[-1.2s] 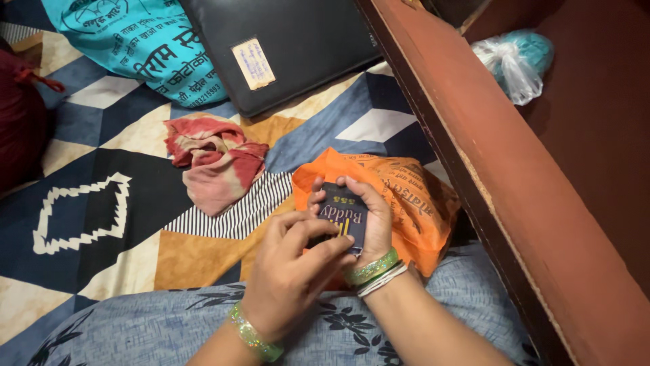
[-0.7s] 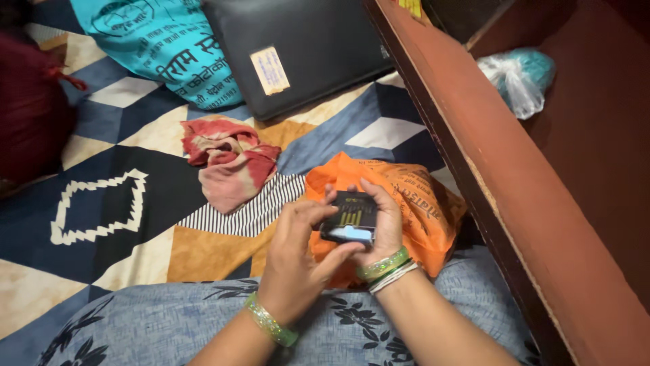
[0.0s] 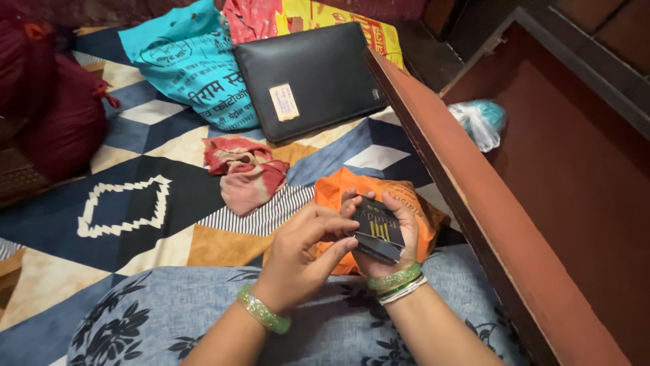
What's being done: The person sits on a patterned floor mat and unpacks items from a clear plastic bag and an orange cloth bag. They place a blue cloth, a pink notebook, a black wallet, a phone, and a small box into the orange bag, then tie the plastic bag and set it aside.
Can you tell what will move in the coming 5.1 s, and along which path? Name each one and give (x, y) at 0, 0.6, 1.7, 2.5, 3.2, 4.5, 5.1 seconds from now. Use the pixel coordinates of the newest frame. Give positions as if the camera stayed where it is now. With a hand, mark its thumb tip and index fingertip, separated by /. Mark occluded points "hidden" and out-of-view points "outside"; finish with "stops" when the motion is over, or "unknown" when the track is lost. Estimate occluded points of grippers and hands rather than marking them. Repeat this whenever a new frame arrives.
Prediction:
small black box: (378, 230) (360, 236) (331, 208) (456, 220) hidden hidden hidden
orange cloth bag: (376, 208) (376, 208) (342, 221) (436, 224) (461, 241) (433, 237) (442, 235)
white cable: hidden hidden hidden (335, 245) (335, 245) (331, 231) (401, 194)
left hand: (351, 244)/(351, 227) (340, 253)/(352, 228) (302, 233)/(306, 208) (436, 242)/(434, 228) (440, 235)/(435, 230) (322, 251)/(313, 239) (359, 207)/(356, 199)
right hand: (389, 196)/(373, 196) (385, 190)/(366, 214) (392, 245)/(390, 199) (502, 296)/(498, 216) (511, 301)/(497, 219) (501, 272)/(493, 195) (504, 261)/(500, 189)

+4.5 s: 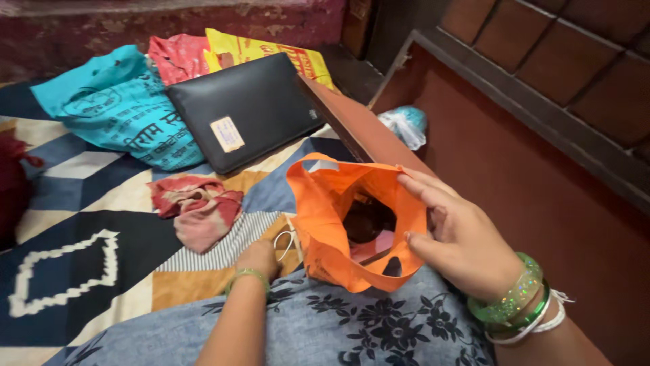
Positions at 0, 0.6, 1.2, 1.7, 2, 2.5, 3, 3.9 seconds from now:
orange cloth bag: (355, 224) (362, 220) (373, 219) (372, 179) (356, 241) (314, 215) (303, 240) (304, 261)
white cable: (282, 244) (318, 192) hidden hidden hidden hidden hidden hidden
left hand: (277, 266)/(267, 257) (287, 210)/(285, 205) (369, 224)/(370, 205) (353, 232)/(342, 221) (346, 194)/(330, 189) (290, 183)/(304, 185) (317, 219)/(282, 160) (317, 256)/(286, 210)
right hand: (410, 239)/(394, 179) (411, 230)/(399, 173) (422, 246)/(409, 187) (431, 194)/(425, 162) (436, 202)/(420, 195) (351, 239)/(377, 144) (315, 235)/(310, 243) (311, 236)/(306, 220)

